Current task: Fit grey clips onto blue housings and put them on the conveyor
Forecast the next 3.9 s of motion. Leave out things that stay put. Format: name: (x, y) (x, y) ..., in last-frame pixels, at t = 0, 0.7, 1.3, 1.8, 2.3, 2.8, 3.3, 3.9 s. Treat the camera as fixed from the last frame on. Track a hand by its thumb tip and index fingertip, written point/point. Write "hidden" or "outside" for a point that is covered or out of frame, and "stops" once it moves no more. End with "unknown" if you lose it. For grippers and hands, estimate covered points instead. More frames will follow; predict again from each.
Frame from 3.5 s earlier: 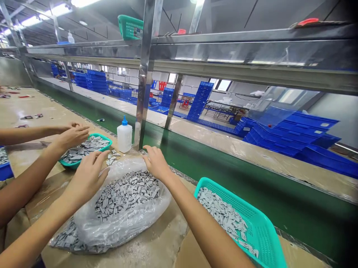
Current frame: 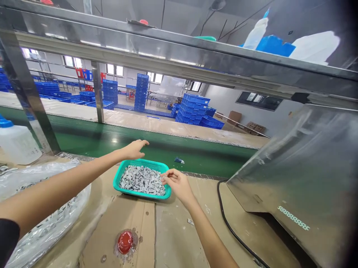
blue housing with pale tip: (179, 161) (178, 163) (95, 216) (95, 204) (93, 213) (91, 215) (88, 215) (86, 216)
small grey clip: (162, 178) (178, 224) (163, 234) (159, 228) (144, 228) (119, 230) stops
left hand: (144, 154)/(149, 145) (178, 165)/(177, 161) (105, 217)/(104, 206) (106, 208)/(107, 206) (102, 221)/(106, 214) (100, 225)/(104, 217) (99, 224)/(99, 218) (98, 224)/(101, 216)
right hand: (162, 176)/(164, 178) (179, 220)/(178, 223) (165, 234)/(163, 238) (164, 232)/(159, 234) (147, 231)/(144, 229) (128, 230)/(119, 233) (129, 232)/(118, 233) (128, 233)/(116, 233)

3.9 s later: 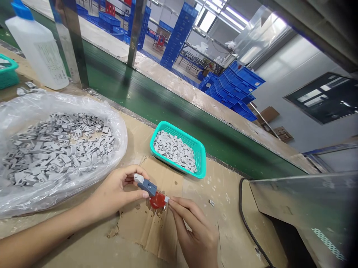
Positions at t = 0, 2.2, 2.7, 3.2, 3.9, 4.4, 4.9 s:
blue housing with pale tip: (147, 185) (154, 186) (193, 203) (177, 115) (172, 106) stops
small grey clip: (167, 199) hidden (151, 189) hidden hidden hidden hidden
left hand: (149, 191)/(150, 182) (142, 178)/(154, 168) (165, 201)/(165, 169) (164, 125)/(165, 114) (179, 149)/(181, 138) (176, 148)/(177, 142) (172, 146)/(177, 143)

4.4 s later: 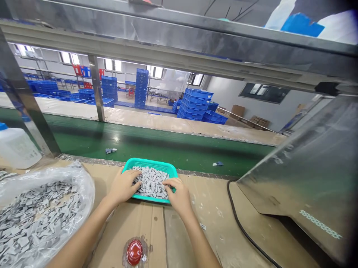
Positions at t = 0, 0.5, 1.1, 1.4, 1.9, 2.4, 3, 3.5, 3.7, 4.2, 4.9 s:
blue housing with pale tip: (218, 164) (218, 164) (218, 164) (215, 165) (211, 166) outside outside (92, 266) (88, 263) (86, 255) (91, 263)
small grey clip: hidden (175, 181) (224, 209) (221, 210) (215, 212) (182, 265) outside (134, 245) (130, 245) stops
left hand: (141, 180)/(143, 173) (136, 179)/(143, 174) (180, 165)/(184, 157) (214, 173)/(213, 168) (207, 166)/(204, 162) outside/(177, 256) outside outside/(117, 241) outside/(112, 247) (106, 255)/(111, 233) (110, 267)/(118, 255)
right hand: (167, 185)/(161, 184) (177, 178)/(179, 180) (221, 208)/(222, 210) (221, 210)/(218, 207) (217, 207)/(215, 210) outside/(181, 263) outside (143, 251)/(135, 252) (140, 248)/(131, 250) (140, 249)/(128, 248) (139, 250)/(128, 247)

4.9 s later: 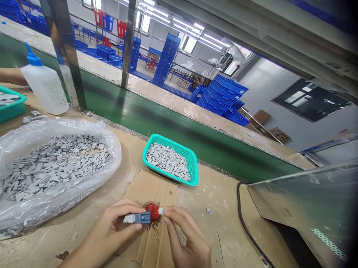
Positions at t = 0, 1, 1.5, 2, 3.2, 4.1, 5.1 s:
blue housing with pale tip: (139, 218) (131, 217) (115, 195) (129, 195) (138, 104) stops
small grey clip: (161, 211) (138, 220) (117, 200) hidden hidden hidden hidden
left hand: (143, 223)/(149, 215) (139, 224)/(141, 213) (118, 190)/(128, 178) (123, 190)/(127, 173) (166, 156)/(169, 157) (163, 155)/(167, 156) (162, 155)/(165, 158)
right hand: (169, 218)/(162, 213) (146, 231)/(137, 226) unknown

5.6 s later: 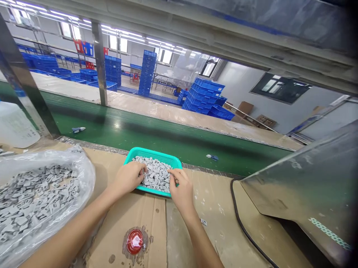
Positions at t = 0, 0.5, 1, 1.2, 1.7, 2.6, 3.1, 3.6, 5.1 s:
blue housing with pale tip: (212, 157) (212, 157) (212, 157) (212, 157) (212, 157) (193, 154) (167, 216) (92, 222) (87, 227)
small grey clip: hidden hidden hidden hidden hidden hidden (175, 173) (144, 235) (132, 234)
left hand: (141, 173)/(145, 174) (144, 173)/(142, 174) (144, 174)/(140, 176) (144, 174)/(139, 176) (143, 174)/(140, 175) (189, 156)/(188, 152) (162, 197)/(160, 182) (115, 211)/(125, 199) (114, 224)/(120, 215)
right hand: (173, 175)/(166, 171) (171, 176)/(167, 173) (166, 178)/(168, 171) (164, 179)/(170, 170) (160, 183)/(171, 169) (178, 178)/(169, 171) (175, 176)/(172, 169) (149, 239)/(146, 240) (141, 238)/(131, 238)

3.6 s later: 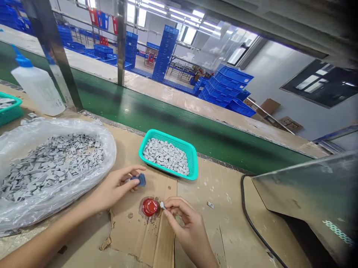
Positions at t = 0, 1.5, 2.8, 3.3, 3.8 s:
blue housing with pale tip: (138, 179) (129, 184) (106, 168) (127, 156) (151, 116)
small grey clip: (162, 205) (154, 201) (132, 183) hidden hidden
left hand: (139, 181)/(146, 172) (139, 190)/(144, 184) (132, 178)/(140, 173) (134, 161)/(140, 159) (151, 121)/(149, 118)
right hand: (167, 209)/(164, 208) (162, 205)/(154, 204) (163, 201)/(170, 181) (175, 160)/(172, 154) (183, 161)/(175, 159)

